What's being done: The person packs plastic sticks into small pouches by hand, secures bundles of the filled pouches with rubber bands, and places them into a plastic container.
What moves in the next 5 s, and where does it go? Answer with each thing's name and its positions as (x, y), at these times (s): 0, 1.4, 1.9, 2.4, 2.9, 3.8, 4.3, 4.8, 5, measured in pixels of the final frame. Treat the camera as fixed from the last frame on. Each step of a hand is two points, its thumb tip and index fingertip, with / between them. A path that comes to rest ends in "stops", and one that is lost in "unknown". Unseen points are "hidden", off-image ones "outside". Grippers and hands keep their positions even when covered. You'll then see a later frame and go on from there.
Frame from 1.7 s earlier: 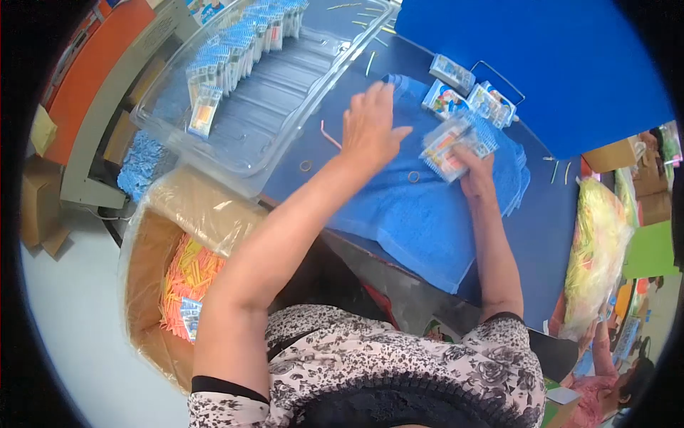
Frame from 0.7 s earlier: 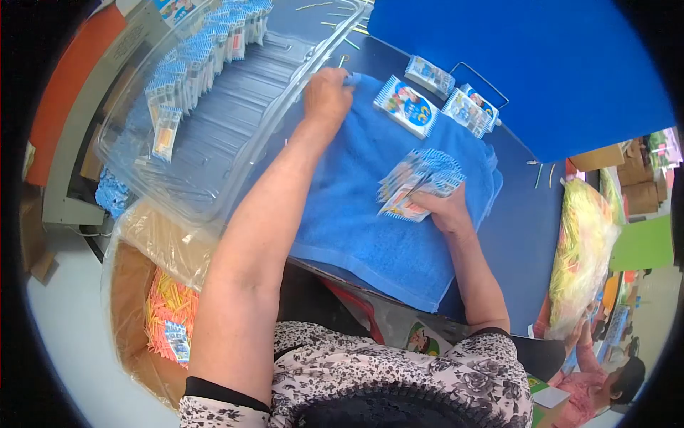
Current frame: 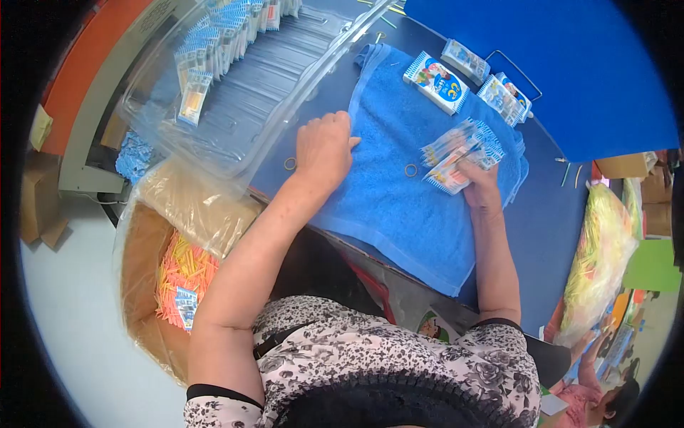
blue towel: (408, 177) (393, 177) stops
bunch of filled pouches: (462, 156) (437, 168) (300, 8) (228, 79) (229, 89) (203, 68) (221, 63) (225, 72) (225, 72)
left hand: (350, 142)/(344, 124) (415, 195)/(415, 149) (189, 264)/(173, 253) (139, 203)/(130, 197) (154, 260)/(150, 257) (166, 266)/(165, 262) (173, 266)/(171, 261) stops
right hand: (460, 165)/(462, 135) (420, 198)/(425, 162) (235, 16)/outside (194, 79)/(223, 58) (186, 105)/(212, 81) (179, 75)/(188, 57) (189, 67)/(198, 40) (224, 18)/outside (303, 59)/(276, 34)

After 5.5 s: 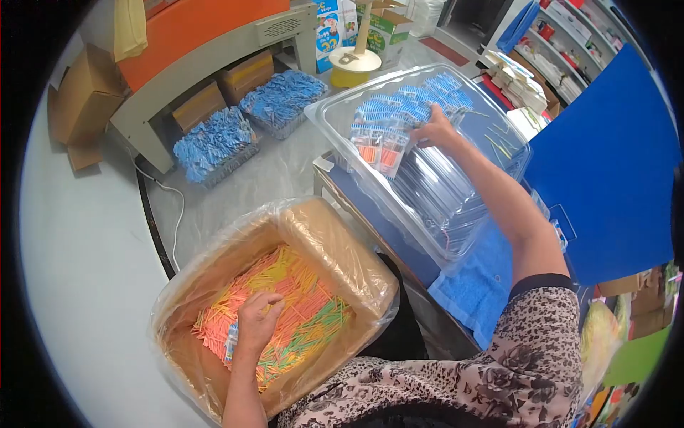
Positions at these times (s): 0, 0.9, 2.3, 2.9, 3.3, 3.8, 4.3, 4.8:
bunch of filled pouches: (379, 147) (362, 137) hidden (370, 176) stops
small blue-edged pouch: hidden hidden hidden (263, 317) (254, 320) (251, 327) (253, 319) (257, 322)
left hand: (280, 307)/(279, 300) (283, 308)/(281, 301) (206, 397)/(189, 390) (261, 328)/(247, 320) (242, 320)/(235, 316) (235, 322)/(234, 317) (254, 312)/(258, 310) (249, 316)/(248, 312)
right hand: (407, 130)/(423, 107) (355, 147)/(371, 153) (306, 327)/(306, 320) (308, 321)/(309, 314) (307, 317)/(308, 310) (308, 316)/(305, 308) (257, 301)/(259, 294) (287, 259)/(288, 254)

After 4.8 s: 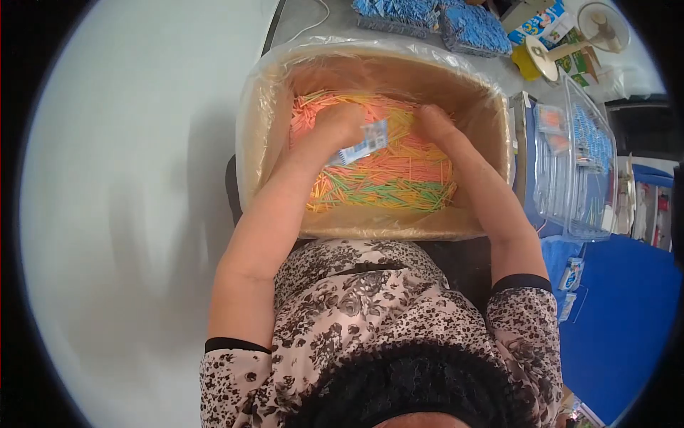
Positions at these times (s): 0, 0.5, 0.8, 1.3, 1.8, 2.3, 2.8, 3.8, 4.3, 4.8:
small blue-edged pouch: (366, 140) (365, 153) (365, 153) (365, 153) (365, 153) hidden hidden hidden (371, 150) (379, 137)
bunch of yellow sticks: hidden hidden (427, 110) (401, 138) (380, 105) (391, 116) (397, 123) (402, 118) (419, 201) (426, 173)
left hand: (353, 131)/(353, 128) (363, 126)/(362, 123) (391, 130)/(386, 128) (422, 148)/(417, 123) (397, 106)/(396, 117) (402, 107)/(400, 117) (418, 120)/(414, 137) (423, 138)/(419, 133) (363, 152)/(365, 125) (375, 139)/(377, 127)
right hand: (417, 123)/(419, 121) (414, 122)/(414, 118) (428, 117)/(427, 115) (407, 129)/(407, 134) (409, 146)/(417, 140) (420, 143)/(431, 152) (412, 132)/(411, 133) (391, 122)/(401, 113) (419, 202)/(423, 199) (413, 161)/(418, 159)

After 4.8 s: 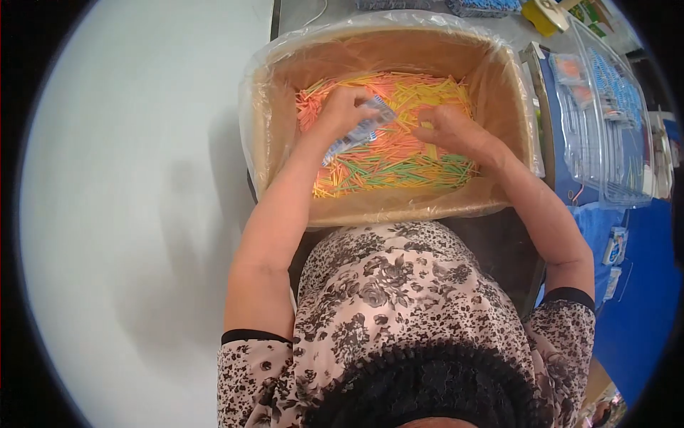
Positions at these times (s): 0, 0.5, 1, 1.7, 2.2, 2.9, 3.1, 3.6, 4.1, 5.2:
small blue-edged pouch: (374, 112) (394, 109) (398, 107) (399, 109) (567, 184) (603, 234) stops
bunch of yellow sticks: (430, 143) (427, 128) (425, 95) (406, 105) (565, 185) (595, 223) (602, 234) stops
bunch of pink sticks: hidden hidden hidden hidden hidden hidden hidden hidden (415, 122) (378, 86)
left hand: (373, 115)/(374, 102) (394, 105)/(399, 103) (403, 108)/(402, 104) (406, 105)/(406, 106) (355, 133)/(346, 124) (322, 126)/(319, 112) (315, 119)/(314, 113) (339, 117)/(329, 111) (384, 120)/(379, 109) (392, 93)/(400, 107)
right hand: (415, 132)/(422, 129) (415, 114)/(416, 112) (422, 70)/(430, 85) (412, 78)/(421, 79) (572, 188)/(575, 173) (587, 172)/(593, 160) (430, 116)/(430, 110) (403, 135)/(405, 133) (425, 128)/(427, 124) (398, 66)/(392, 67)

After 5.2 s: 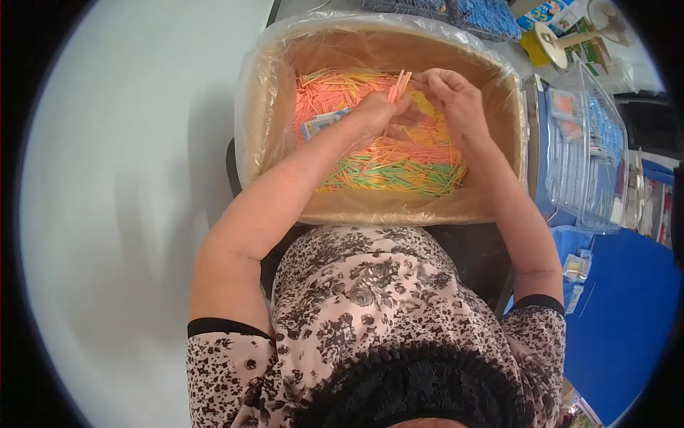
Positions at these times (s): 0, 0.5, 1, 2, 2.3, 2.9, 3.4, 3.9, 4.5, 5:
bunch of pink sticks: (399, 89) (403, 110) (394, 114) (398, 101) (418, 140) (406, 139) (406, 147) (441, 119) (432, 110) (408, 111)
small blue-edged pouch: hidden hidden hidden (355, 137) (355, 127) (345, 112) (370, 116) (389, 100) (400, 117) (399, 119)
left hand: (410, 99)/(413, 114) (422, 105)/(432, 117) (409, 101)/(420, 103) (406, 127)/(403, 108) (333, 139)/(333, 111) (326, 104)/(330, 92) (378, 117)/(381, 115) (391, 99)/(388, 101) (399, 119)/(399, 117) (404, 113)/(397, 118)
right hand: (427, 76)/(419, 75) (400, 99)/(404, 56) (398, 137)/(389, 77) (403, 72)/(408, 84) (413, 117)/(423, 121) (402, 126)/(412, 128) (390, 129)/(407, 135) (432, 88)/(443, 103) (424, 79)/(435, 96) (405, 91)/(416, 94)

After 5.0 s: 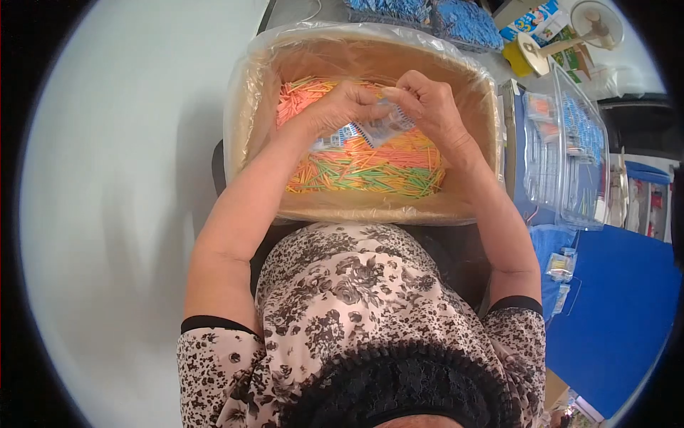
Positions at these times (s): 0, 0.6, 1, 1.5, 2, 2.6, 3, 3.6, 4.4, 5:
bunch of pink sticks: (392, 114) (501, 204) (548, 250) (554, 250) stops
small blue-edged pouch: (384, 122) (505, 202) (552, 248) (558, 250) stops
bunch of pink sticks: hidden hidden hidden hidden hidden (403, 101) (377, 108) (365, 111) (360, 108) (378, 115)
left hand: (388, 117)/(381, 122) (336, 134)/(327, 127) (298, 145)/(303, 114) (295, 127)/(294, 122) (331, 119)/(332, 112) (362, 118)/(357, 112) (387, 129)/(386, 129) (384, 103)/(389, 108) (376, 117)/(372, 114) (314, 137)/(310, 121)
right hand: (390, 95)/(401, 98) (524, 205)/(527, 195) (561, 247)/(574, 244) (405, 144)/(409, 142) (399, 124)/(400, 122) (399, 111)/(405, 113) (371, 116)/(379, 117) (366, 136)/(357, 87) (353, 88)/(365, 93) (379, 88)/(390, 98)

